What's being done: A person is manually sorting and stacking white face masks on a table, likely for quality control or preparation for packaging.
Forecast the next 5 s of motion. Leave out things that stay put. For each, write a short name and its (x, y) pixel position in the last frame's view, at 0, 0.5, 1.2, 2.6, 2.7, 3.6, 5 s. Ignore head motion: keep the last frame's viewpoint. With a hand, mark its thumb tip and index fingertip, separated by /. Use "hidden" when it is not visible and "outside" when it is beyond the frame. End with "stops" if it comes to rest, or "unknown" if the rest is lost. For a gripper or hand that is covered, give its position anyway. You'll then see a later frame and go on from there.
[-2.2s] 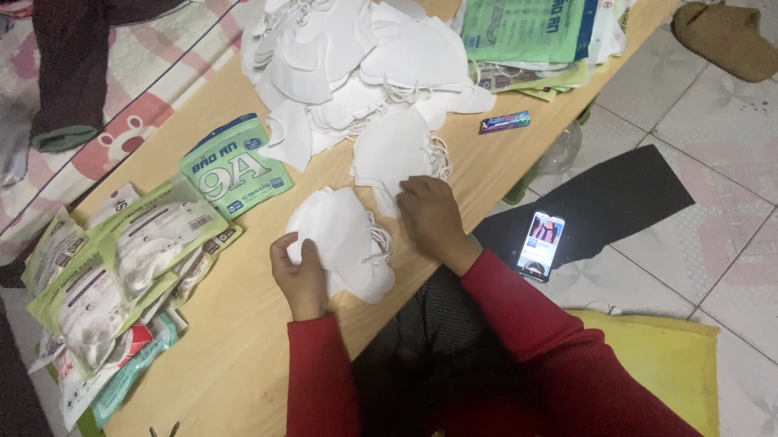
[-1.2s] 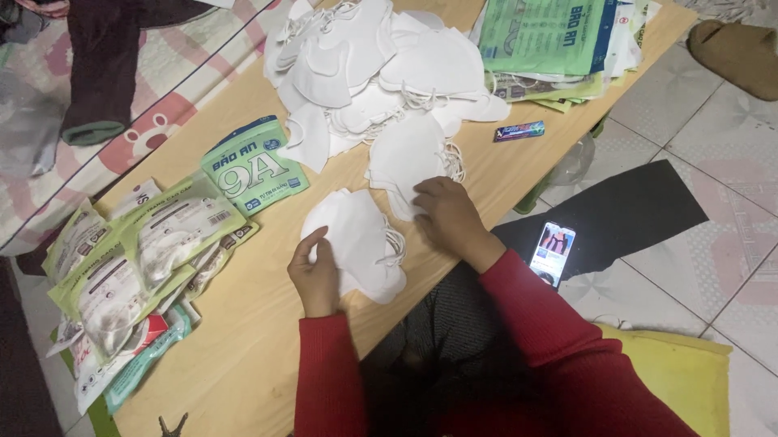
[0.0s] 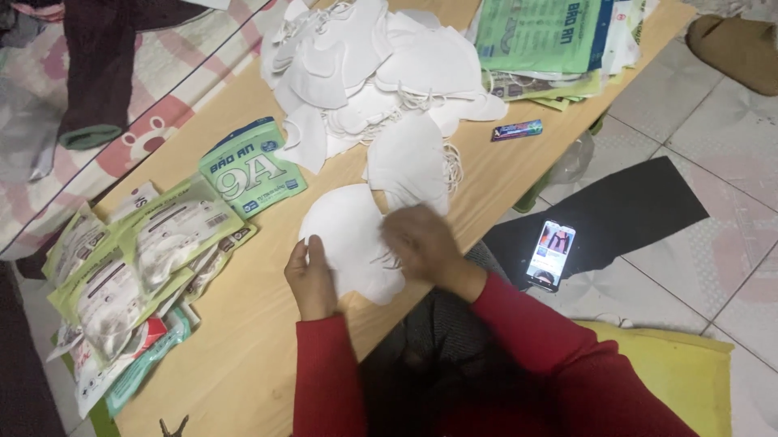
white face mask: (346, 235) (350, 238) (374, 210) (340, 244) (340, 244) hidden hidden
white face mask: (407, 158) (407, 158) (407, 158) (403, 159) (402, 157) (341, 240) hidden
left hand: (309, 244)/(315, 241) (316, 239)/(324, 233) (305, 239)/(309, 231) (320, 240)/(318, 227) (321, 241)/(319, 228) (319, 237)/(323, 232) (322, 241)/(314, 225)
right hand: (385, 237)/(382, 231) (382, 212)/(376, 192) (399, 193)/(402, 173) (419, 197)/(415, 188) (419, 194)/(417, 186) (392, 216)/(390, 200) (420, 196)/(416, 185)

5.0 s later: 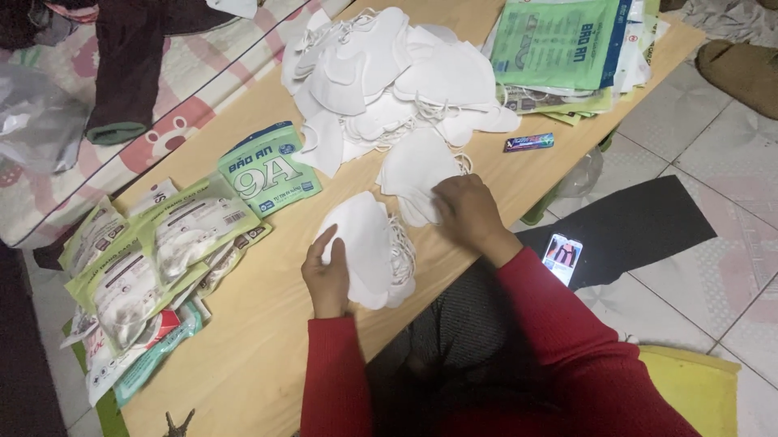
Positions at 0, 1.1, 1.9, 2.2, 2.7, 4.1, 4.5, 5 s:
white face mask: (418, 168) (356, 243) hidden hidden hidden hidden hidden hidden
white face mask: hidden (418, 169) (358, 241) (357, 245) (358, 245) hidden hidden hidden
white face mask: hidden hidden (419, 172) (419, 172) (419, 170) (365, 234) (359, 242) (360, 243)
left hand: (339, 242)/(332, 227) (338, 242)/(310, 222) (336, 238)/(336, 233) (342, 240)/(335, 231) (342, 242)/(338, 231) (321, 240)/(338, 237) (338, 241)/(339, 236) (339, 242)/(339, 230)
right hand: (437, 203)/(432, 192) (433, 210)/(430, 197) (360, 282)/(360, 280) (415, 214)/(409, 203) (432, 191)/(430, 184) (378, 261)/(369, 248) (422, 221)/(419, 201) (442, 188)/(439, 188)

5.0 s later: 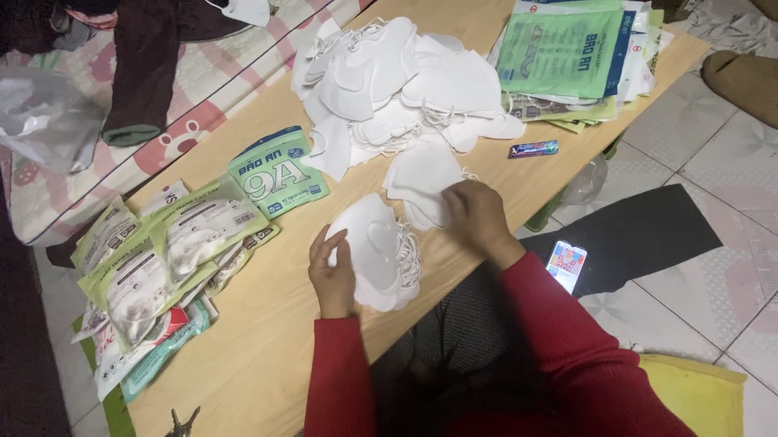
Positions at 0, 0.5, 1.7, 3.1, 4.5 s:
white face mask: (425, 176) (370, 239) hidden hidden hidden
white face mask: hidden (425, 181) (363, 225) hidden hidden
white face mask: hidden hidden (429, 180) (359, 230) hidden
left hand: (345, 244)/(345, 232) (343, 239)/(348, 235) (326, 251)/(339, 243) (319, 242)/(335, 227) (344, 245)/(343, 232)
right hand: (447, 193)/(444, 193) (369, 282)/(359, 272) (372, 270)/(366, 256) (368, 269)/(365, 256) (442, 195)/(441, 190)

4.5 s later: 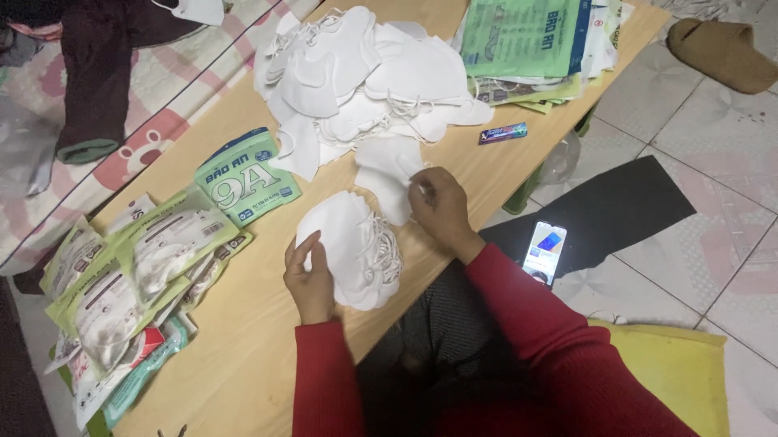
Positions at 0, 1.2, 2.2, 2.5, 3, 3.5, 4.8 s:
stack of white face masks: (350, 252) (353, 257) (346, 252) (344, 249) (335, 233) (353, 171) (373, 172)
small stack of white face masks: hidden hidden hidden hidden (258, 257) (312, 249) (296, 269)
white face mask: (390, 165) (335, 233) hidden hidden hidden hidden hidden
white face mask: hidden (391, 174) (343, 197) (333, 231) (255, 254) (310, 246) hidden
left hand: (319, 247)/(316, 234) (319, 243)/(314, 236) (319, 241)/(316, 236) (310, 239)/(305, 232) (233, 274)/(227, 270) (290, 251)/(285, 248) (254, 278)/(239, 262)
right hand: (414, 187)/(414, 181) (402, 211)/(397, 207) (362, 255)/(360, 246) (348, 282)/(351, 276) (348, 274)/(328, 254) (375, 216)/(368, 188) (360, 229)/(363, 239)

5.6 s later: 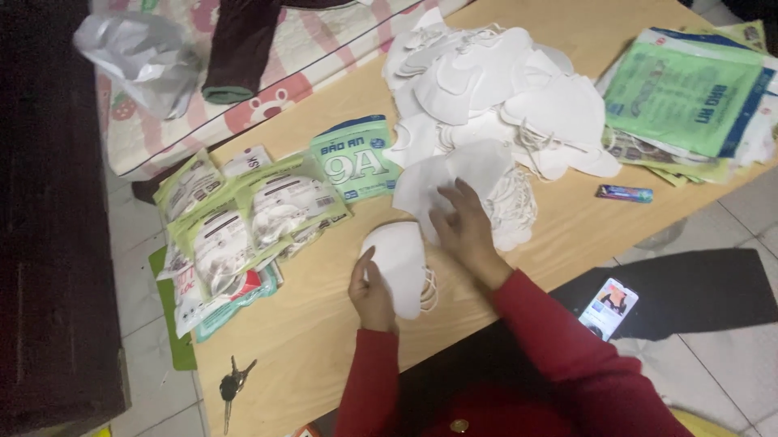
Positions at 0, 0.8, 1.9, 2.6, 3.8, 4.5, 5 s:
small stack of white face masks: (396, 267) (407, 262) (378, 267) (391, 266) (400, 273) stops
white face mask: (423, 191) (406, 197) (397, 212) (390, 256) hidden hidden hidden
white face mask: hidden (466, 172) (466, 172) (466, 172) (404, 264) (401, 276) hidden
white face mask: hidden hidden hidden hidden (468, 179) (469, 175) (400, 273)
left hand: (372, 267)/(372, 249) (382, 260)/(379, 248) (352, 267)/(350, 258) (381, 265)/(375, 253) (365, 267)/(384, 256) (378, 269)/(379, 256) (379, 270)/(371, 256)
right hand: (434, 209)/(440, 188) (423, 219)/(430, 189) (407, 243)/(410, 222) (396, 270)/(389, 261) (415, 248)/(414, 255) (480, 207)/(475, 202) (408, 298)/(406, 288)

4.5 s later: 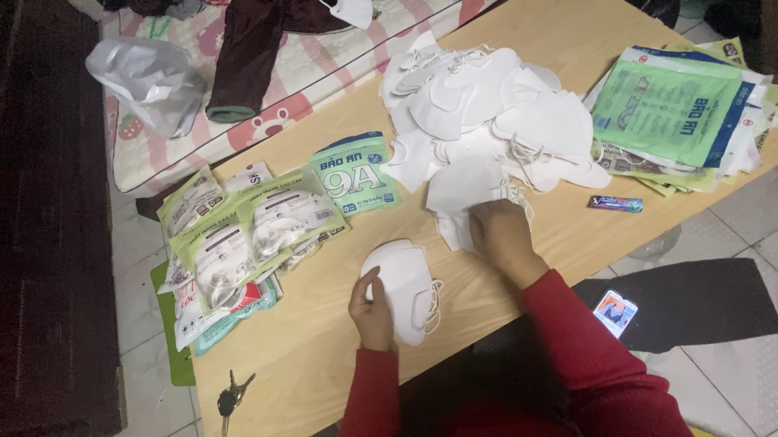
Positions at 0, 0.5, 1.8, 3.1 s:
white face mask: (464, 188) (398, 284) (407, 287) (397, 288)
white face mask: hidden (469, 198) (469, 198) (442, 245)
right hand: (477, 219)/(472, 215) (407, 309)/(405, 299) (468, 392)/(461, 368) (464, 230)/(462, 217)

